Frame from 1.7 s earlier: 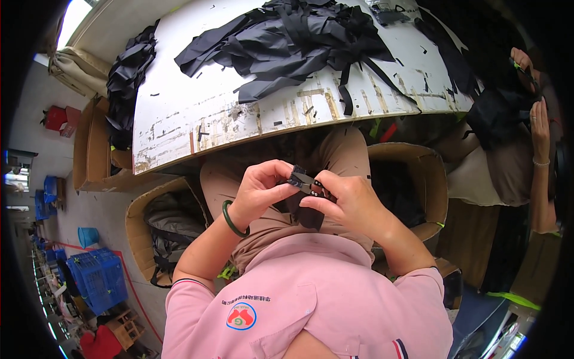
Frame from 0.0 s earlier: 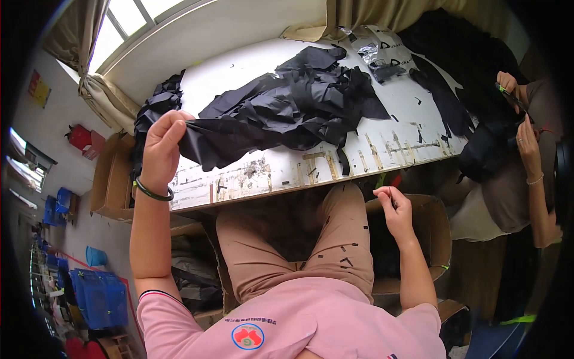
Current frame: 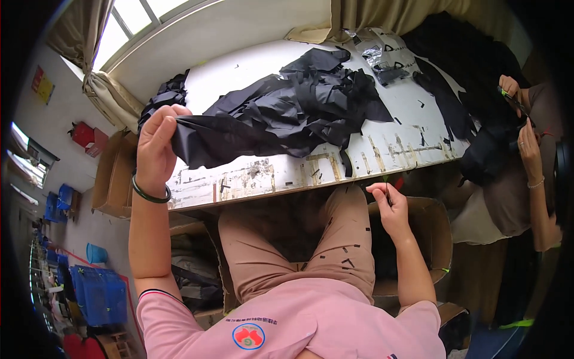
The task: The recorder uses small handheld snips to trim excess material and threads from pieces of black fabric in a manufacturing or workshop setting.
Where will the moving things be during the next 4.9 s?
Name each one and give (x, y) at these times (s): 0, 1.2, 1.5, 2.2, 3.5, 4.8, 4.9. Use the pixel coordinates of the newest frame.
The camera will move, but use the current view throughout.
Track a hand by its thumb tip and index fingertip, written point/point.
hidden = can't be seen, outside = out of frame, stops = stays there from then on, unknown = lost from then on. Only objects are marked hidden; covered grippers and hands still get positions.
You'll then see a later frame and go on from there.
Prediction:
small metal thread snips: (388, 195) (322, 184) (321, 185) (323, 199) (324, 202) (308, 205) (307, 207)
black fabric piece: (220, 139) (277, 179) (283, 188) (284, 213) (286, 230) (289, 234) (289, 236)
left hand: (171, 116)/(179, 127) (269, 187)/(269, 161) (270, 191)/(271, 171) (288, 217)/(282, 198) (282, 197)/(281, 188) (292, 232)/(289, 227) (291, 236)/(288, 231)
right hand: (375, 190)/(372, 189) (293, 200)/(313, 198) (296, 196)/(302, 192) (294, 211)/(311, 210) (302, 216)/(306, 205) (299, 216)/(296, 217) (299, 219)/(297, 220)

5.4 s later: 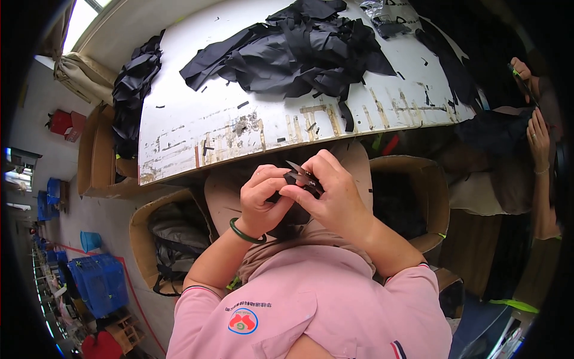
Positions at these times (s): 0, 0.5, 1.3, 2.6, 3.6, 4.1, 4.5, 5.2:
small metal thread snips: (306, 179) (305, 189) (311, 192) (320, 201) (315, 219) (312, 224) (327, 203) (320, 201)
black fabric piece: (287, 205) (286, 193) (292, 196) (304, 209) (289, 240) (289, 245) (297, 235) (301, 210)
left hand: (294, 191)/(295, 184) (286, 183)/(281, 178) (291, 193)/(290, 186) (297, 216)/(299, 209) (283, 234)/(289, 230) (286, 238)/(291, 235) (296, 222)/(299, 217) (301, 208)/(302, 201)
right hand: (290, 191)/(305, 174) (299, 205)/(306, 207) (297, 204)/(308, 200) (315, 219)/(335, 207) (316, 237)/(327, 220) (314, 240)/(326, 222) (321, 220)/(337, 208) (314, 221)/(331, 207)

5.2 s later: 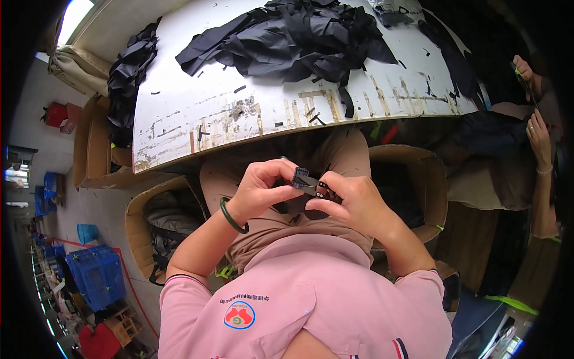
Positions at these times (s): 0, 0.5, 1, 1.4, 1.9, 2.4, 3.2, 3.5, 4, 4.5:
small metal thread snips: (317, 188) (321, 190) (417, 181) (411, 190) (405, 198) (314, 115) hidden hidden (417, 140) (352, 140)
black fabric piece: (298, 197) (295, 199) (353, 181) (400, 203) hidden hidden hidden hidden hidden hidden
black fabric piece with strap: (205, 47) (205, 47) (205, 47) (205, 47) (207, 47) (243, 99) (344, 201) (379, 231) (358, 185) (279, 149)
left hand: (298, 195)/(299, 187) (300, 195)/(301, 188) (295, 128)/(293, 110) (227, 55)/(218, 45) (200, 78)/(199, 77) (253, 152)/(243, 148) (286, 139)/(286, 115) (194, 129)/(194, 126) (335, 226)/(348, 211) (231, 154)/(238, 144)
right hand: (311, 208)/(329, 194) (314, 207)/(333, 193) (409, 183)/(413, 185) (423, 237)/(429, 237) (401, 196)/(402, 197) (301, 119)/(297, 117) (420, 218)/(411, 196) (429, 238)/(417, 213) (395, 175)/(365, 132) (353, 148)/(334, 143)

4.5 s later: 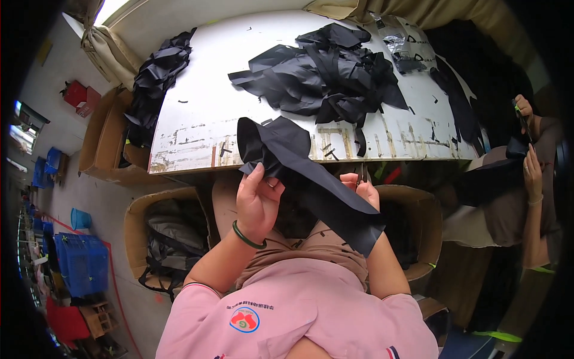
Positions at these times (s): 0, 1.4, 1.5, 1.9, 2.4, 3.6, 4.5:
small metal thread snips: (362, 177) (328, 172) (336, 169) (337, 174) (342, 191) (335, 179) (321, 186)
black fabric piece with strap: (305, 175) (300, 163) (300, 166) (286, 174) (296, 210) (312, 205) (313, 221)
left hand: (256, 173)/(265, 166) (294, 182)/(297, 168) (281, 173)/(288, 163) (240, 152)/(241, 141) (295, 205)/(289, 195) (309, 207)/(307, 198) (306, 215)/(301, 213)
right hand: (362, 183)/(345, 177) (307, 184)/(308, 173) (316, 179)/(315, 169) (316, 188)/(327, 191) (318, 194)/(329, 184) (320, 193)/(322, 187) (313, 199)/(309, 202)

